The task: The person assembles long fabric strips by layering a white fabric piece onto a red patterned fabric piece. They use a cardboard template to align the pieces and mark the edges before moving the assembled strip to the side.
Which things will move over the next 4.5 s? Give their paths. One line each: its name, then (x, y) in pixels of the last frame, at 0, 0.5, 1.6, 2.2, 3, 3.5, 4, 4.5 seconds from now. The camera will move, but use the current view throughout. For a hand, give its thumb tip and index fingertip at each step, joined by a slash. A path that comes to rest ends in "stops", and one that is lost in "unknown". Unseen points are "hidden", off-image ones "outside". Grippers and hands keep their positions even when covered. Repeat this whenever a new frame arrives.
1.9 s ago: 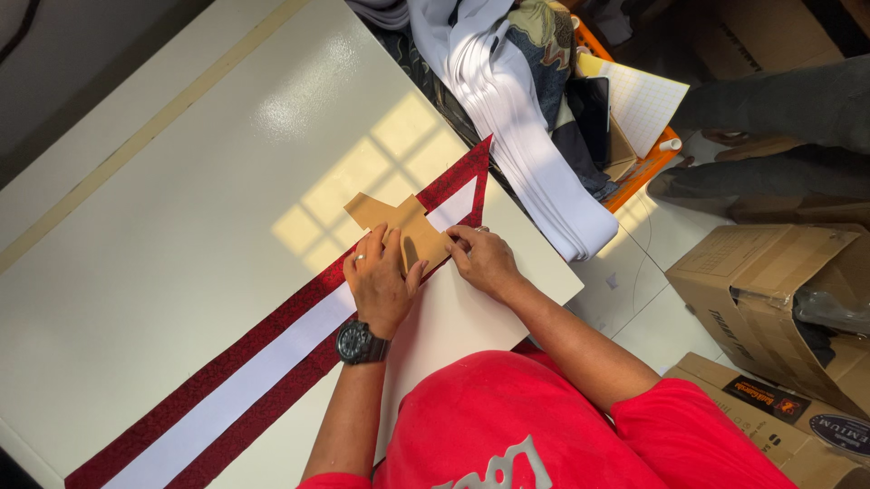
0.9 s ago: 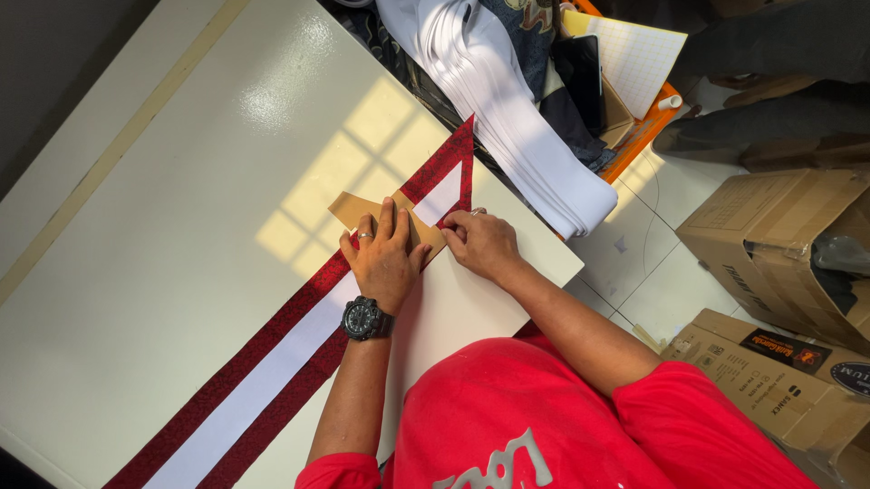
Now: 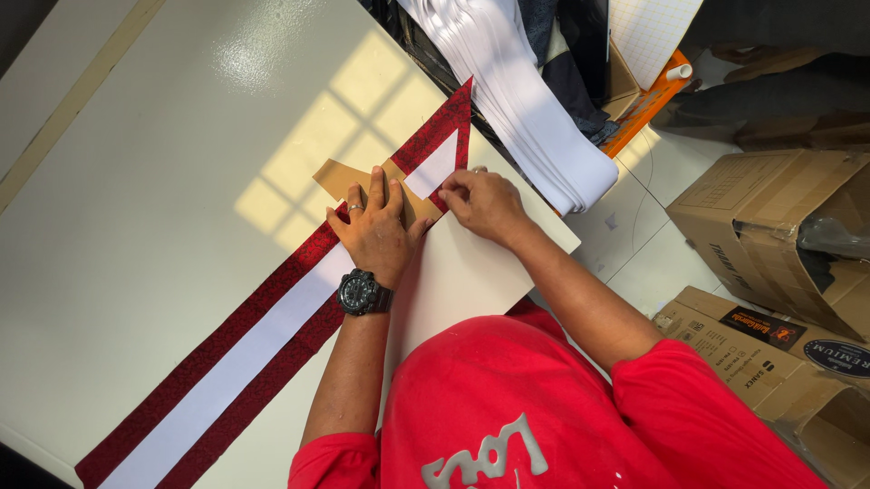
brown cardboard template: (381, 192) (366, 194) (359, 190) (349, 196) (321, 202) (286, 203) (265, 210) (276, 230)
left hand: (429, 226)/(394, 183) (430, 224)/(396, 181) (433, 223)/(398, 177) (435, 223)/(402, 180) (437, 224)/(402, 177) (439, 219)/(404, 171) (443, 220)/(407, 169) (442, 236)/(409, 179)
right hand: (443, 195)/(447, 193) (448, 194)/(438, 183) (428, 164)/(410, 148) (447, 175)/(431, 162) (441, 196)/(443, 186) (446, 211)/(464, 210) (441, 210)/(462, 204) (447, 212)/(466, 210)

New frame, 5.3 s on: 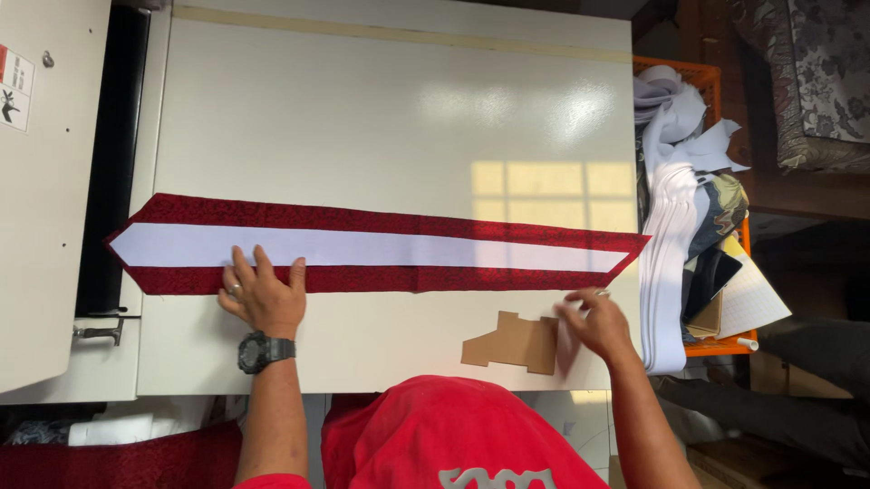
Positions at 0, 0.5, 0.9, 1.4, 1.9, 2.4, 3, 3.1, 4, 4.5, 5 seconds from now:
red fabric strip with white lining: (374, 249) (396, 245) (404, 221) (400, 202) (398, 194) (366, 179) stops
red patterned fabric piece: (122, 459) (122, 459) (122, 459) (122, 459) (122, 459) (122, 459) outside outside outside outside outside
left hand: (301, 261)/(257, 248) (307, 259)/(261, 244) (303, 234)/(257, 221) (300, 217)/(255, 206) (303, 210)/(250, 199) (249, 382)/(222, 379) outside outside outside outside outside
right hand: (560, 308)/(570, 300) (554, 263)/(575, 241) (551, 241)/(566, 218) (552, 215)/(567, 195) (555, 210)/(571, 187) (499, 265)/(504, 247) (356, 372)/(353, 355) (341, 383)/(337, 367) outside outside outside

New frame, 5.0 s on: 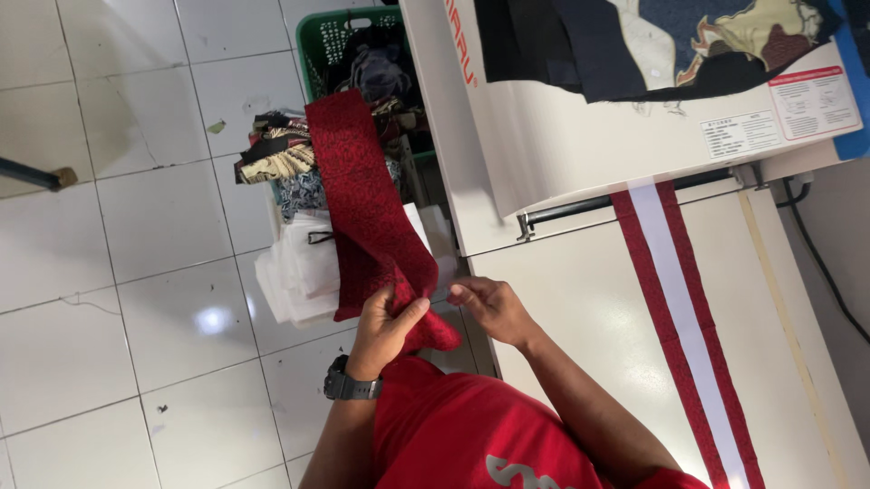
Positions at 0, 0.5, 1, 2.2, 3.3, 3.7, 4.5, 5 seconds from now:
red patterned fabric piece: (374, 224) (427, 234) (696, 237) outside (640, 455) (671, 468) outside (708, 486)
left hand: (427, 297)/(416, 307) (478, 315)/(465, 325) (433, 406)/(431, 387) (579, 303)/(582, 283) (539, 229)/(535, 208) (584, 331)/(590, 277) (566, 317)/(570, 260) unknown
right hand: (453, 290)/(448, 288) (415, 270)/(408, 252) (580, 227)/(581, 201) outside outside outside outside outside

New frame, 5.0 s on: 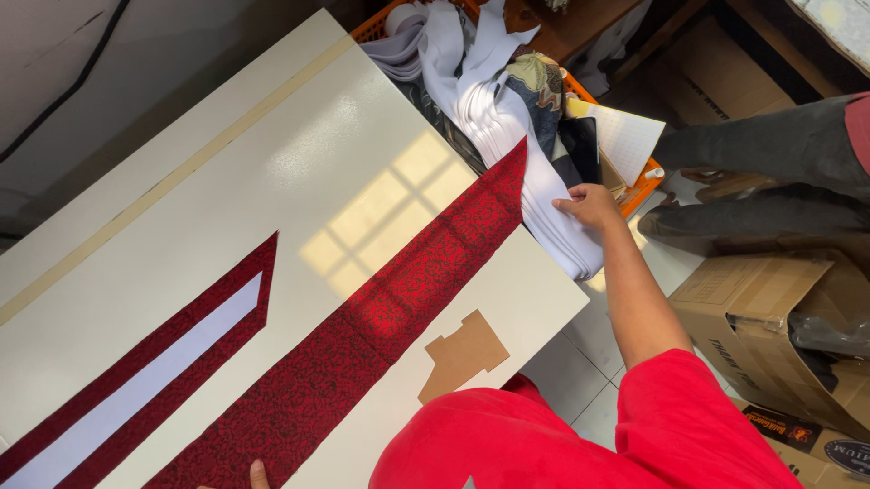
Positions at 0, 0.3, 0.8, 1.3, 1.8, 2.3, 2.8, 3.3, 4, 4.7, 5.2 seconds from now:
white fabric strip: (560, 215) (564, 205) (636, 115) (494, 229) (497, 321) (447, 350) (358, 353) (364, 347) (365, 348) (366, 348) (389, 331)
right hand: (553, 202)/(569, 192) (565, 186)/(573, 189) (669, 104)/(653, 108) (474, 269)/(458, 223) (567, 196)/(569, 145) (617, 196)/(611, 186) (526, 219)/(525, 224) (507, 240)/(508, 233) stops

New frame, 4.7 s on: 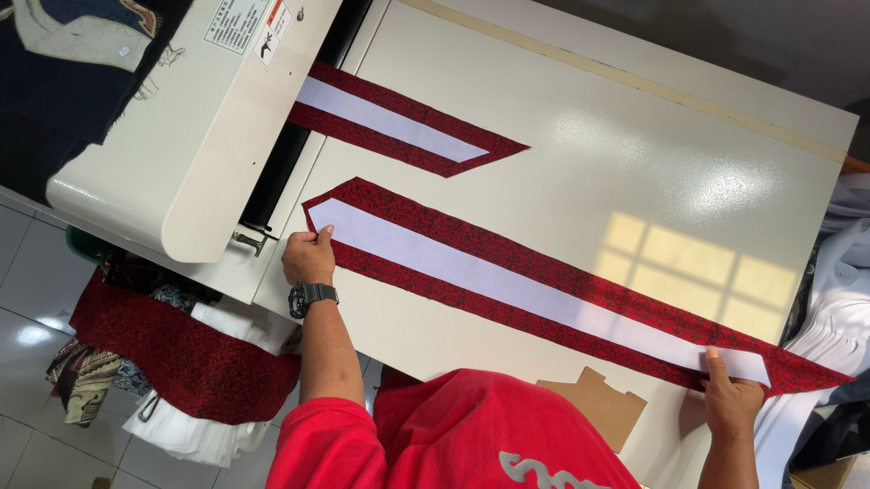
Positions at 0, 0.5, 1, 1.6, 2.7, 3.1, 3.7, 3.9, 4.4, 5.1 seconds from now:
brown cardboard template: (598, 405) (598, 405) (598, 405) (598, 405) (598, 405) (598, 405) (598, 405) (598, 405) (598, 405) (630, 380)
white fabric strip: (537, 299) (536, 292) (541, 292) (539, 290) (558, 274) (556, 277) (559, 275) (560, 274) (534, 279) (534, 279)
left hand: (328, 231)/(315, 241) (329, 241)/(319, 250) (353, 228)/(325, 229) (407, 247)/(372, 231) (410, 242)/(367, 225) (403, 248)/(358, 232) (401, 243)/(355, 229) (401, 244)/(355, 231) (397, 242)/(358, 229) (434, 309)/(407, 283)
right hand: (713, 351)/(717, 349) (713, 350)/(716, 349) (720, 351)/(724, 348) (721, 345)/(724, 342) (801, 332)/(802, 331) (821, 330)/(819, 341) (832, 326)/(834, 337) (835, 326)/(838, 335) (716, 375)/(736, 364) (657, 393)/(661, 390)

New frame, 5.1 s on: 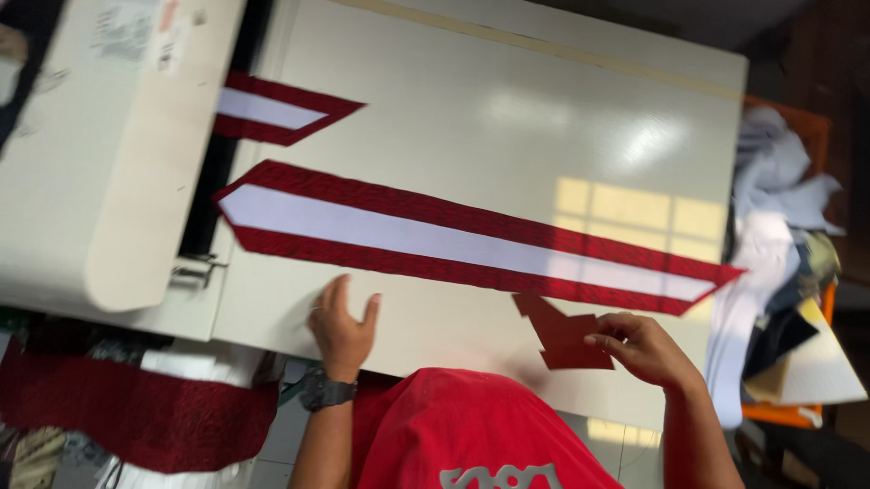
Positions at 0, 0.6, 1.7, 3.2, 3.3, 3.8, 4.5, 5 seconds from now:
brown cardboard template: (565, 336) (375, 255) (373, 245) (384, 244) stops
left hand: (378, 298)/(347, 276) (325, 284)/(330, 287) (316, 271)/(299, 263) (322, 277)/(303, 267) (322, 277)/(303, 267) (322, 277)/(303, 268) (321, 281)/(320, 260) (339, 279)/(322, 262)
right hand: (589, 340)/(591, 337) (364, 253)/(367, 248) (355, 232)/(360, 220) (353, 200)/(339, 194) stops

